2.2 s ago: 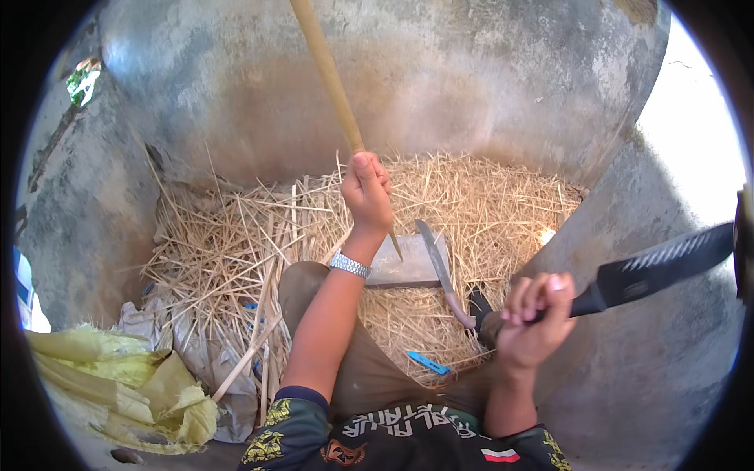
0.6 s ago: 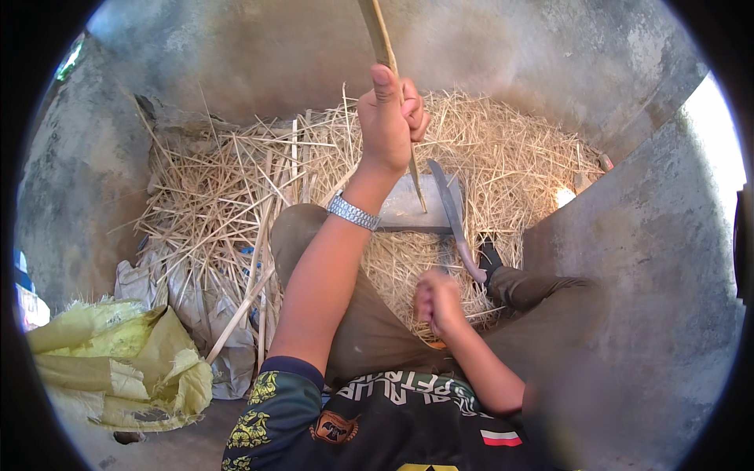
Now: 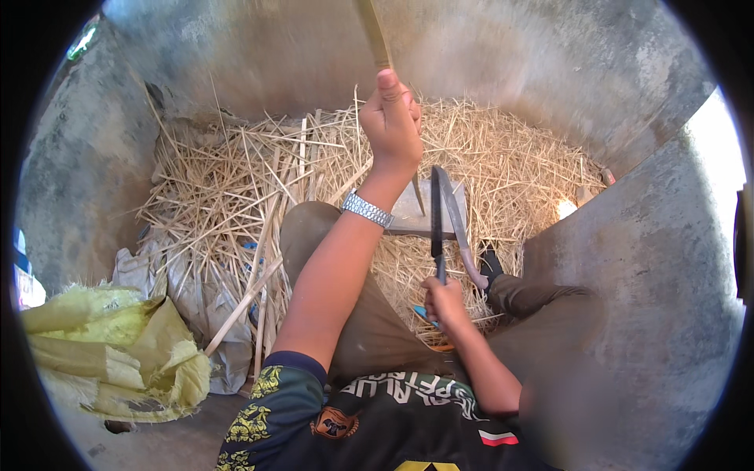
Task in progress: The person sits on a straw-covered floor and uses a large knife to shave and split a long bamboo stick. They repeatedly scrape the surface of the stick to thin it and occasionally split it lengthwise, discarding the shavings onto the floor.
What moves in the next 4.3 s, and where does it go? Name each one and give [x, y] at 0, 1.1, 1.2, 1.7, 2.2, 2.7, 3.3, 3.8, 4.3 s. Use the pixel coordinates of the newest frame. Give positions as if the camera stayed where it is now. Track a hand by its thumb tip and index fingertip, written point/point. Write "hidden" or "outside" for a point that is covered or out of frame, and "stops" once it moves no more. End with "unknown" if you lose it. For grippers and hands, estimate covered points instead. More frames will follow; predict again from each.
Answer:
long bamboo stick: [386, 73] [380, 75] [377, 76] [381, 72] [386, 73] [392, 75] [394, 75] [394, 76] [330, 66]
black kitchen knife: [437, 235] [452, 223] [489, 195] [450, 220] [451, 212] [451, 223] [455, 219] [447, 252] [429, 227]
left hand: [383, 70]/[403, 110] [375, 76]/[399, 108] [372, 79]/[398, 106] [382, 74]/[407, 103] [395, 78]/[416, 103] [397, 76]/[417, 106] [402, 77]/[418, 104] [397, 78]/[414, 104] [329, 70]/[361, 95]
right hand: [427, 273]/[434, 281] [458, 251]/[463, 259] [475, 241]/[481, 248] [441, 255]/[447, 268] [448, 256]/[452, 266] [443, 260]/[448, 271] [455, 252]/[459, 263] [441, 264]/[447, 272] [428, 257]/[443, 268]

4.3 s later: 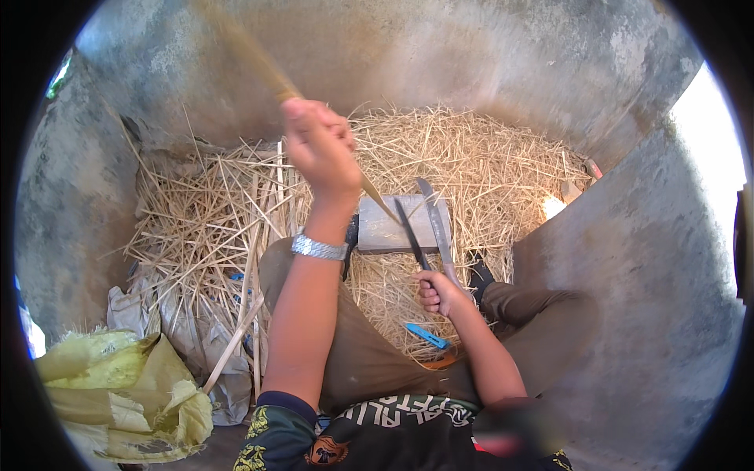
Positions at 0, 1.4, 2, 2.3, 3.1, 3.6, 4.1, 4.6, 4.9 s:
long bamboo stick: [291, 98] [348, 78] [336, 97] [323, 96] [341, 103] [314, 120] [286, 138] [270, 156] [264, 160]
black kitchen knife: [415, 245] [430, 218] [490, 199] [418, 250] [517, 240] [411, 256] [413, 242] [495, 209] [456, 210]
left hand: [289, 104]/[327, 124] [342, 82]/[368, 100] [338, 98]/[357, 133] [332, 98]/[353, 132] [337, 105]/[358, 137] [322, 114]/[346, 145] [288, 140]/[322, 161] [276, 159]/[311, 177] [273, 161]/[307, 179]
right hand: [415, 275]/[432, 285] [422, 251]/[428, 260] [455, 253]/[462, 268] [403, 289]/[414, 296] [437, 254]/[441, 269] [406, 295]/[415, 303] [413, 279]/[417, 293] [435, 258]/[436, 272] [436, 256]/[439, 269]

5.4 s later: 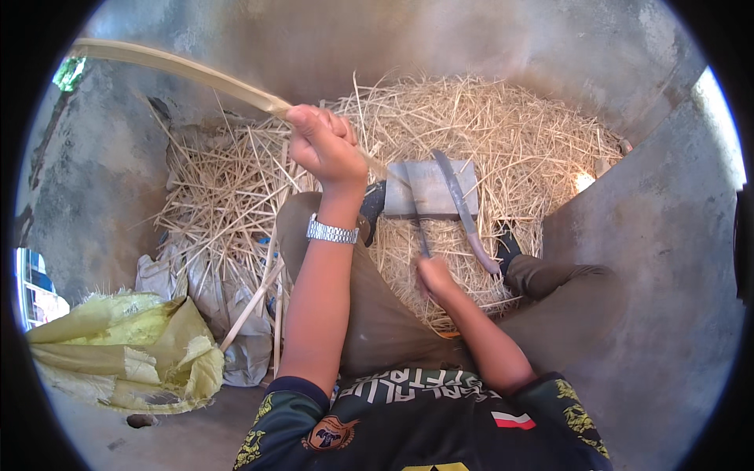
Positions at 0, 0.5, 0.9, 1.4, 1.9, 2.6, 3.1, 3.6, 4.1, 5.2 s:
long bamboo stick: [284, 111] [280, 121] [274, 120] [278, 121] [293, 103] [300, 90] [303, 85] [311, 77] [313, 78] [333, 61]
black kitchen knife: [421, 230] [446, 182] [521, 222] [450, 201] [424, 215] [515, 259] [469, 202] [432, 229] [459, 223] [545, 152]
left hand: [277, 120]/[316, 136] [279, 126]/[319, 140] [278, 123]/[317, 140] [279, 121]/[320, 138] [280, 112]/[330, 133] [280, 107]/[327, 126] [301, 89]/[339, 116] [309, 81]/[344, 102] [313, 81]/[349, 103] [335, 63]/[364, 91]
right hand: [424, 248]/[428, 257] [437, 223]/[440, 236] [442, 235]/[445, 245] [437, 241]/[442, 250] [426, 245]/[427, 253] [441, 239]/[440, 248] [434, 248]/[434, 256] [433, 260]/[438, 268] [454, 247]/[466, 255] [521, 186]/[519, 201]

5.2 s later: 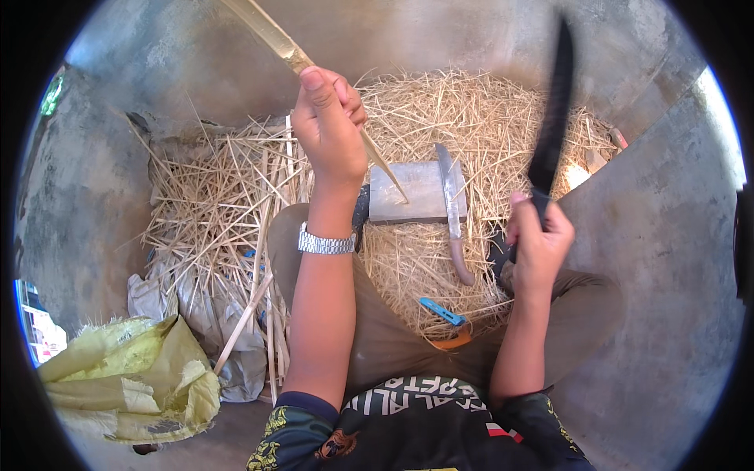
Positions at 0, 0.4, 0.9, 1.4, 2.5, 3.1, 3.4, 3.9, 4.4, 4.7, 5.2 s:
long bamboo stick: [303, 67] [285, 83] [277, 89] [274, 92] [382, 131] [391, 120] [407, 112] [356, 59] [498, 44] [496, 7] hidden
black kitchen knife: [545, 159] [410, 224] [498, 233] [449, 214] [620, 196] [620, 214] [509, 197] [425, 252] [428, 275] stops
left hand: [304, 71]/[342, 98] [288, 84]/[331, 110] [272, 93]/[317, 115] [269, 97]/[314, 112] [263, 135]/[277, 142] [272, 133]/[285, 140] [276, 140]/[289, 141] [307, 127]/[313, 120] [370, 119]/[400, 106] [384, 101]/[411, 124] unknown
right hand: [518, 197]/[516, 213] [407, 253]/[412, 265] [444, 229]/[442, 246] [425, 236]/[434, 241] [549, 196]/[559, 222] [545, 192]/[555, 209] [479, 201]/[474, 213] [428, 271]/[437, 267] [434, 64]/[444, 33] [451, 30]/[453, 18] outside

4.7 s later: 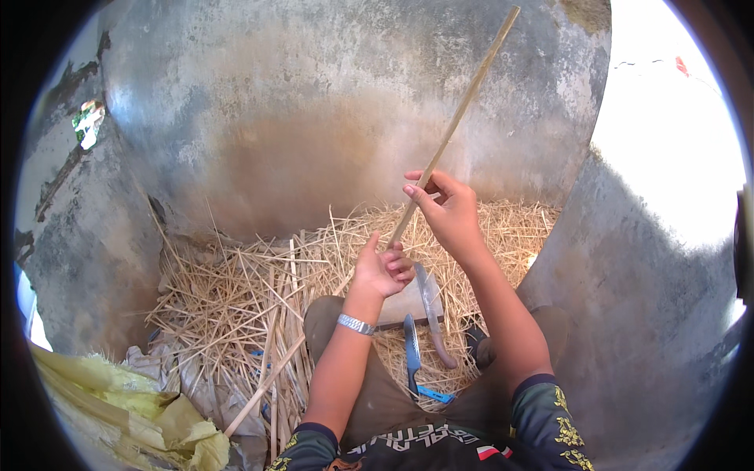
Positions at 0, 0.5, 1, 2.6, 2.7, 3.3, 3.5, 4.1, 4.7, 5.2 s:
long bamboo stick: [431, 168] [391, 161] [427, 202] [378, 178] [379, 179] [384, 181] [396, 190] [394, 206] [394, 218] [389, 220]
machete with wooden handle: [431, 316] [431, 316] [431, 316] [455, 254] [468, 244] [523, 244] [514, 253] [452, 277] [422, 287] [416, 287]
left hand: [375, 230]/[392, 244] outside outside/[430, 67] [343, 23]/[355, 59] [339, 27]/[350, 63] [349, 29]/[357, 69] [372, 29]/[379, 72] [353, 38]/[364, 77] [362, 59]/[370, 101] [367, 62]/[373, 101]
right hand: [409, 188]/[410, 179] [366, 182]/[364, 172] [446, 278]/[444, 287] [449, 315]/[446, 329] [458, 310]/[454, 326] [495, 311]/[488, 327] [467, 330]/[461, 336] [441, 350]/[441, 362] [432, 360]/[436, 368] [433, 355]/[436, 364]

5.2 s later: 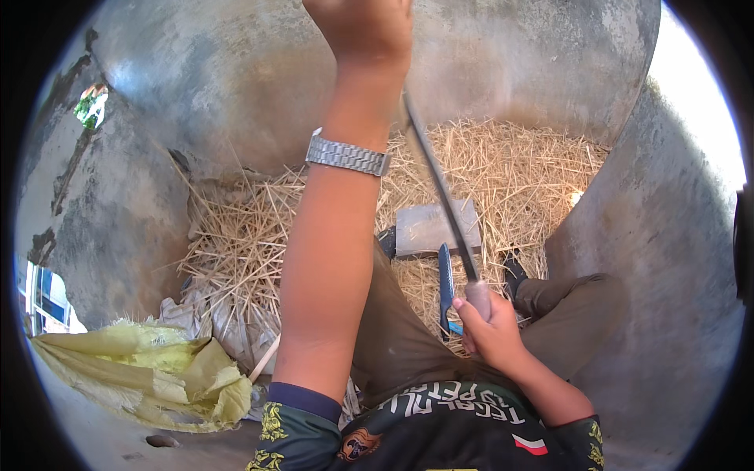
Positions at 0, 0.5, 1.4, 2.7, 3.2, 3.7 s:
long bamboo stick: [411, 130] [415, 128] [383, 115] [394, 126] [389, 132] [392, 135]
machete with wooden handle: [451, 214] [523, 206] [535, 175] [487, 195] [451, 212] [449, 209]
left hand: outside outside outside/[295, 22] outside/[354, 5] stops
right hand: [466, 298]/[469, 308] [482, 281]/[479, 297] [505, 256]/[497, 265] [523, 231]/[521, 268] [461, 266]/[469, 281] [460, 265]/[473, 285]

